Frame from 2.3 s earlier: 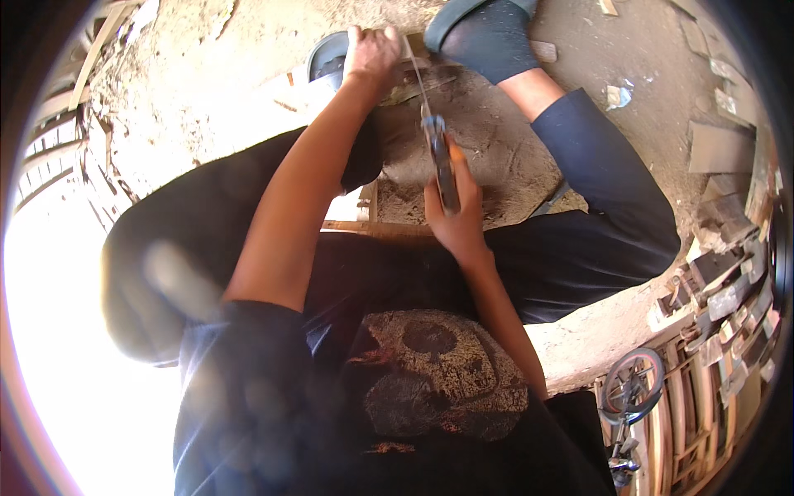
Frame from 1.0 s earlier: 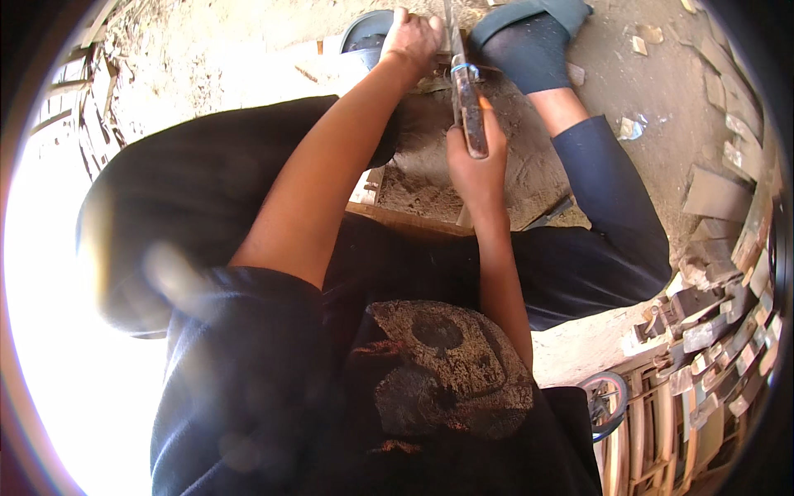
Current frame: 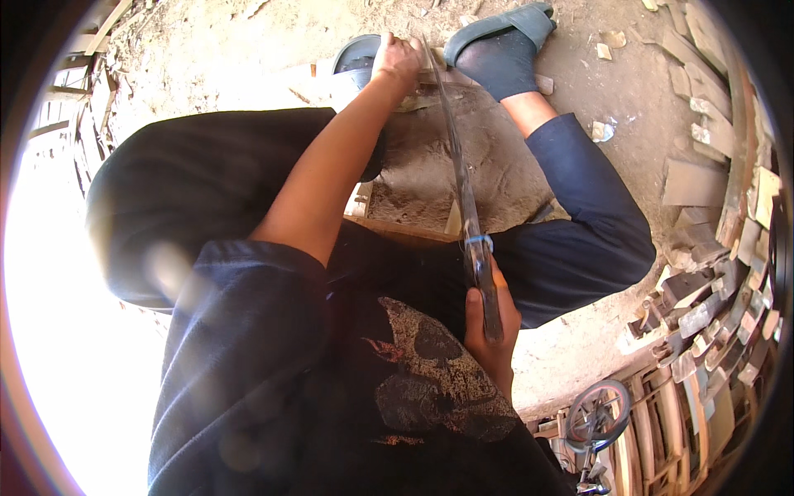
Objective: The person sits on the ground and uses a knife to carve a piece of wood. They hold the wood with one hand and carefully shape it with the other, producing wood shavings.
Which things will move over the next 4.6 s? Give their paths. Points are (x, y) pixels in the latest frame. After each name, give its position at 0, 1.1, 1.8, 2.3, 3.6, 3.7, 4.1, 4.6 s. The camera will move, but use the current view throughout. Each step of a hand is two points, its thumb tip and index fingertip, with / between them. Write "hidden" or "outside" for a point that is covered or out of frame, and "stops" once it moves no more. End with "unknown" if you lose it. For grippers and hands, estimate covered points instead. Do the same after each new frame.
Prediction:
hand saw with dark handle: (469, 211) (473, 202) (467, 182) (476, 208) (470, 186) (484, 213) (479, 203) (469, 187)
small wooden block: (423, 57) (420, 51) (416, 54) (421, 52) (410, 51) (410, 51) (416, 52) (407, 50)
right hand: (466, 272)/(485, 237) (474, 281)/(494, 244) (472, 262)/(490, 226) (472, 276)/(492, 240) (464, 250)/(485, 213) (474, 274)/(495, 236) (470, 276)/(493, 238) (458, 261)/(484, 217)

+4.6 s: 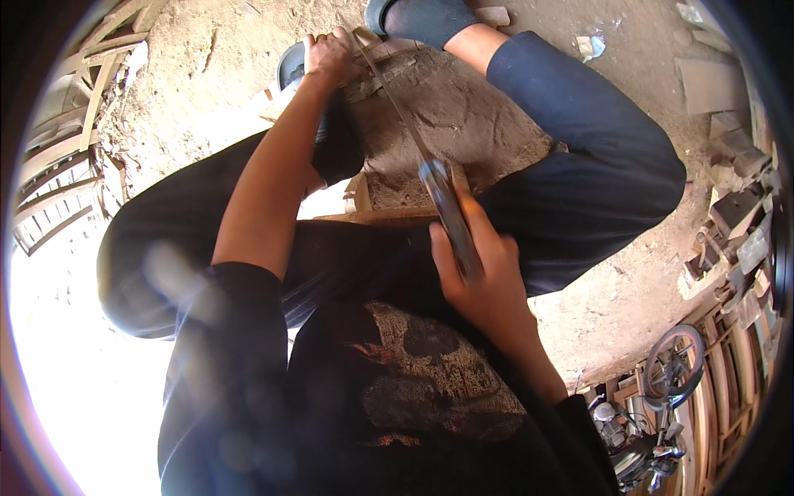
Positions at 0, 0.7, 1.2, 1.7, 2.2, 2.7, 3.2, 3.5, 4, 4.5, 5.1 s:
hand saw with dark handle: (427, 159) (439, 178) (422, 151) (444, 190) (420, 145) (442, 192) (419, 147) (431, 161) (437, 176) (428, 156) (443, 198)
right hand: (434, 243)/(457, 186) (460, 273)/(468, 202) (456, 251)/(455, 190) (465, 272)/(466, 211) (447, 245)/(448, 187) (457, 271)/(462, 215) (446, 249)/(451, 184) (459, 255)/(465, 194) (460, 256)/(467, 193) (454, 244)/(456, 183) (462, 274)/(468, 221)

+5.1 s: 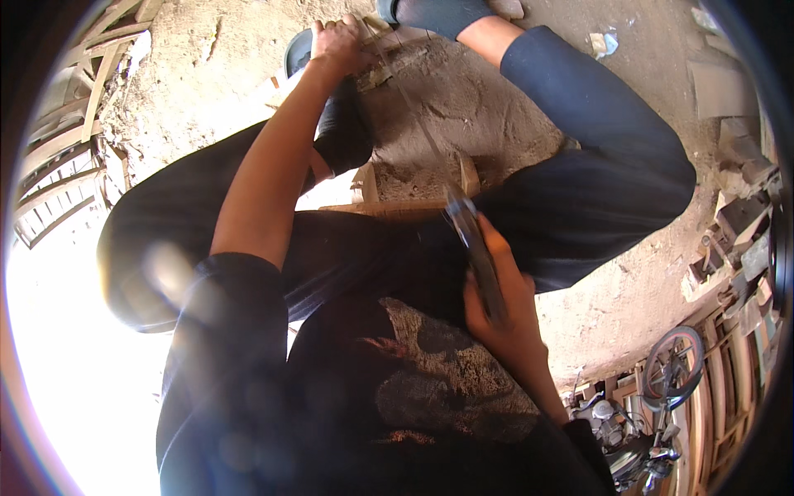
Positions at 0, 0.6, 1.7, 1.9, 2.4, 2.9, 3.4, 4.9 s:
hand saw with dark handle: (452, 191) (456, 188) (461, 168) (439, 135) (459, 176) (430, 152) (458, 201) (444, 157)
left hand: (374, 61)/(344, 26) (388, 55)/(349, 29) (385, 48)/(362, 16) (376, 55)/(359, 23) (380, 44)/(358, 30) (377, 44)/(359, 27) (289, 16)/(279, 1) (367, 53)/(356, 28)
right hand: (471, 269)/(477, 215) (485, 265)/(486, 208) (494, 245)/(488, 188) (475, 228)/(475, 172) (480, 263)/(487, 203) (460, 239)/(464, 182) (455, 258)/(473, 186) (463, 237)/(475, 203)

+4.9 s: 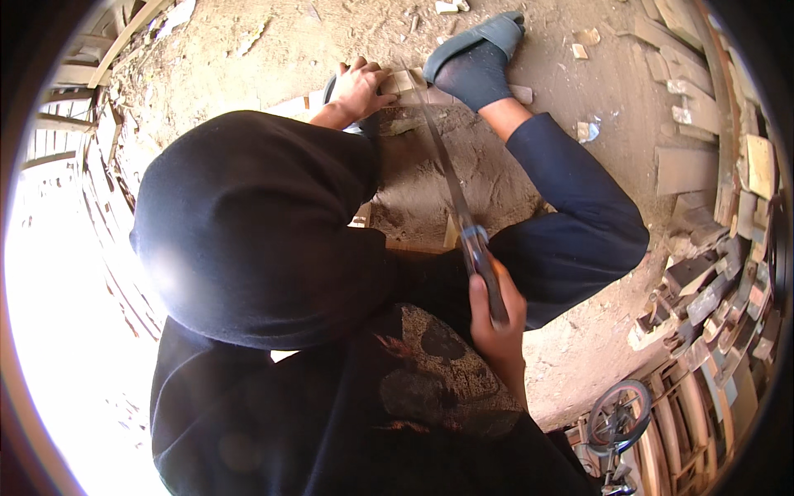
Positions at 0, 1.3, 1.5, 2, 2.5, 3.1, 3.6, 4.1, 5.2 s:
hand saw with dark handle: (463, 211) (462, 202) (461, 199) (460, 196) (456, 200) (455, 199) (445, 204) (447, 195) (466, 238)
right hand: (469, 275)/(479, 251) (463, 262)/(475, 237) (466, 260)/(477, 238) (468, 255)/(476, 233) (462, 257)/(469, 235) (462, 262)/(471, 240) (448, 263)/(458, 241) (452, 255)/(459, 230) (467, 294)/(483, 260)

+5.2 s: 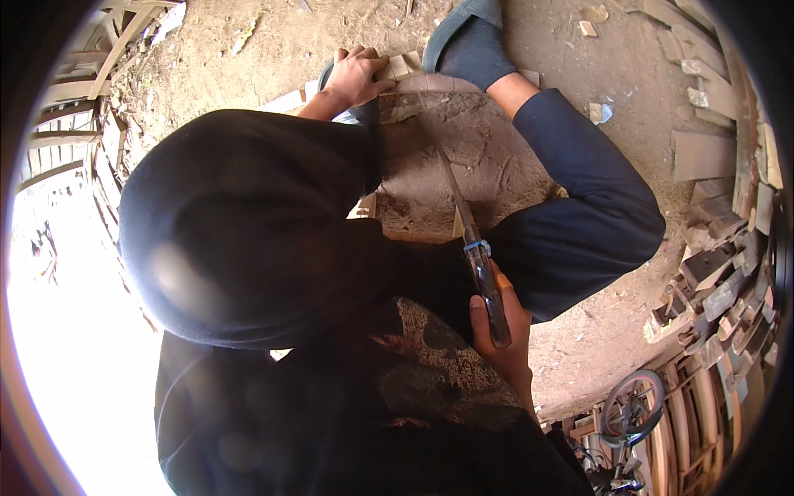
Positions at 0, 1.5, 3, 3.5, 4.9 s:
hand saw with dark handle: (469, 227) (461, 196) (452, 177) (459, 219) (451, 212)
right hand: (469, 287)/(487, 250) (471, 267)/(483, 234) (454, 251)/(469, 215) (456, 282)/(478, 239) (455, 267)/(468, 235)

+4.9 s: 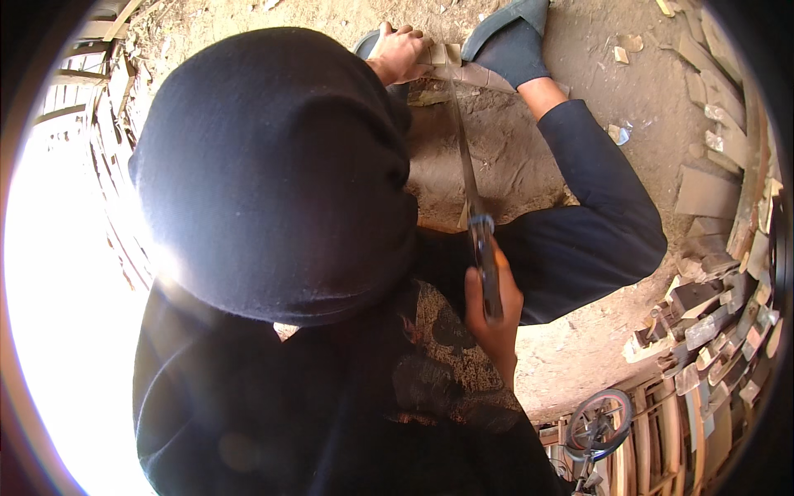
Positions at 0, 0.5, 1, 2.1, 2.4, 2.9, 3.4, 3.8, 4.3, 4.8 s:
hand saw with dark handle: (475, 203) (479, 196) (478, 208) (482, 228) (486, 224) (472, 170) (476, 213) (490, 222) (479, 172) (489, 228)
right hand: (471, 258)/(487, 228) (474, 271)/(492, 238) (471, 262)/(492, 230) (473, 286)/(492, 251) (474, 283)/(494, 250) (466, 245)/(486, 212) (468, 273)/(488, 241) (479, 278)/(496, 248) (470, 251)/(489, 219) (480, 286)/(497, 255)

